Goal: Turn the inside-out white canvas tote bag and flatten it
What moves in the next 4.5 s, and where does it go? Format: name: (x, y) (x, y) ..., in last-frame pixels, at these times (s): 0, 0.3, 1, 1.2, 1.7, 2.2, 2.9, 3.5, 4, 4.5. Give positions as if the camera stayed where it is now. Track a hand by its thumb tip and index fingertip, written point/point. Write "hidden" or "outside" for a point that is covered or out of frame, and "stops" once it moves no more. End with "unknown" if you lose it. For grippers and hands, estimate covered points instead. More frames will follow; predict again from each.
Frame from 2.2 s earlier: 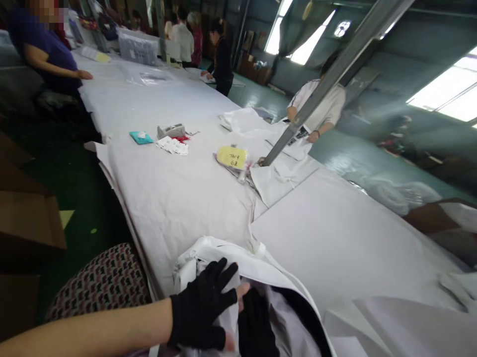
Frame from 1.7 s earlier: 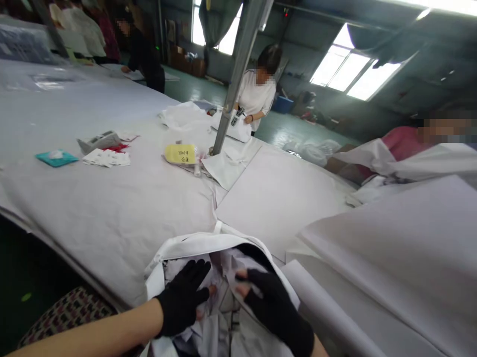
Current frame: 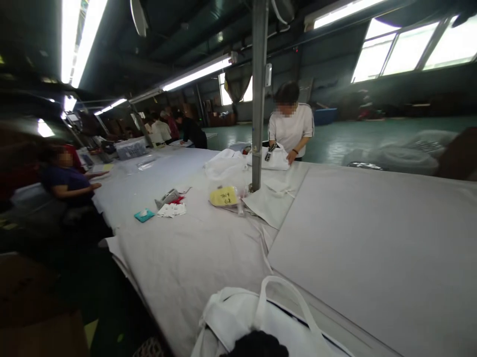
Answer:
white canvas tote bag: (265, 332) outside outside outside outside outside outside outside outside outside
left hand: outside/(289, 355) outside/(300, 343) outside outside outside outside outside outside unknown

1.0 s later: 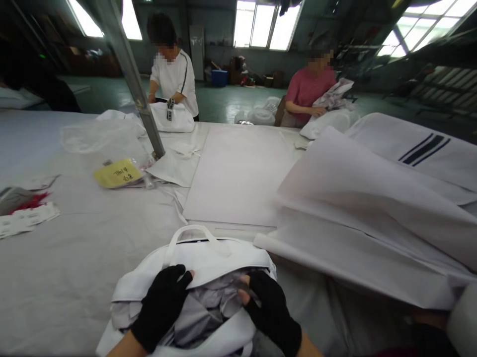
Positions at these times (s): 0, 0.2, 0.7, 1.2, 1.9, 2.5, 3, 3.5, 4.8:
white canvas tote bag: (195, 302) (198, 301) (214, 281) (217, 273) (223, 277) (219, 274) (231, 275) (242, 283) (206, 273)
left hand: (177, 284)/(189, 273) (196, 280)/(200, 263) (214, 274)/(237, 264) (212, 271)/(236, 262) (229, 245)/(237, 240) (253, 252)/(264, 250) (304, 289)/(303, 286) (294, 274)/(290, 283) (227, 258)/(231, 261)
right hand: (242, 292)/(239, 284) (234, 338)/(235, 323) (254, 327)/(262, 326) (278, 291)/(286, 308) (266, 278)/(272, 250) (283, 278)/(274, 256) (292, 276)/(289, 273) (305, 301)/(295, 298) unknown

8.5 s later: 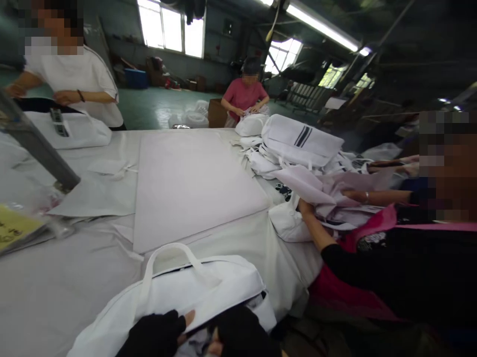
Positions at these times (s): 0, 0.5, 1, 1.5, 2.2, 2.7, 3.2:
white canvas tote bag: (183, 317) (196, 294) (191, 298) (197, 296) (199, 298) (195, 301) (187, 294)
left hand: (174, 325)/(189, 311) (230, 285)/(230, 250) (237, 288)/(237, 265) (236, 275)/(242, 264) (225, 304)/(222, 274) (180, 277)/(190, 266) (186, 302)/(195, 292)
right hand: (232, 311)/(233, 305) (264, 277)/(262, 285) (265, 275)/(262, 282) (257, 288)/(251, 287) (258, 279)/(252, 276) (260, 282)/(254, 279) (287, 222)/(276, 234)

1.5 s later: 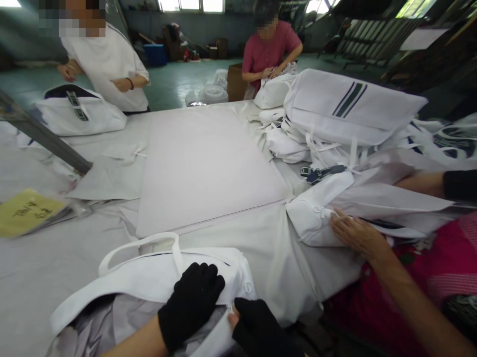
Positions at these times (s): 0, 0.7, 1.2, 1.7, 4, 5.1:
white canvas tote bag: (157, 312) (151, 321) (156, 316) (144, 308) (174, 292) (58, 331)
left hand: (211, 292)/(221, 279) (171, 343)/(177, 300) (140, 287)/(154, 275) (154, 308)/(169, 299) (249, 265)/(247, 257) (59, 353)/(59, 335)
right hand: (234, 315)/(233, 306) (236, 305)/(237, 292) (242, 305)/(242, 294) (286, 238)/(272, 249) unknown

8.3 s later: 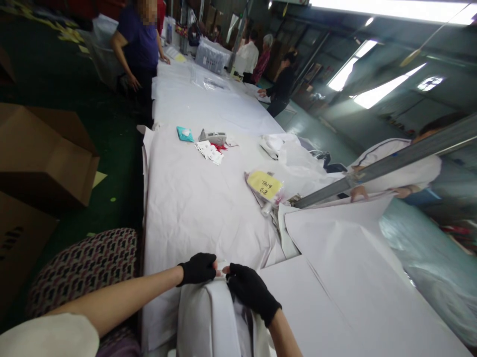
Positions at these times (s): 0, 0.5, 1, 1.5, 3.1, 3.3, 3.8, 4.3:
white canvas tote bag: (220, 322) (218, 318) (218, 314) (219, 323) outside outside outside outside
left hand: (218, 274)/(215, 272) (211, 267)/(213, 268) (216, 275)/(215, 273) (221, 264)/(218, 269) (224, 277)/(215, 282) (225, 281)/(213, 283) (211, 254)/(210, 259) outside/(311, 330)
right hand: (230, 275)/(224, 272) (223, 275)/(219, 274) (225, 271)/(226, 278) (223, 264)/(223, 269) unknown

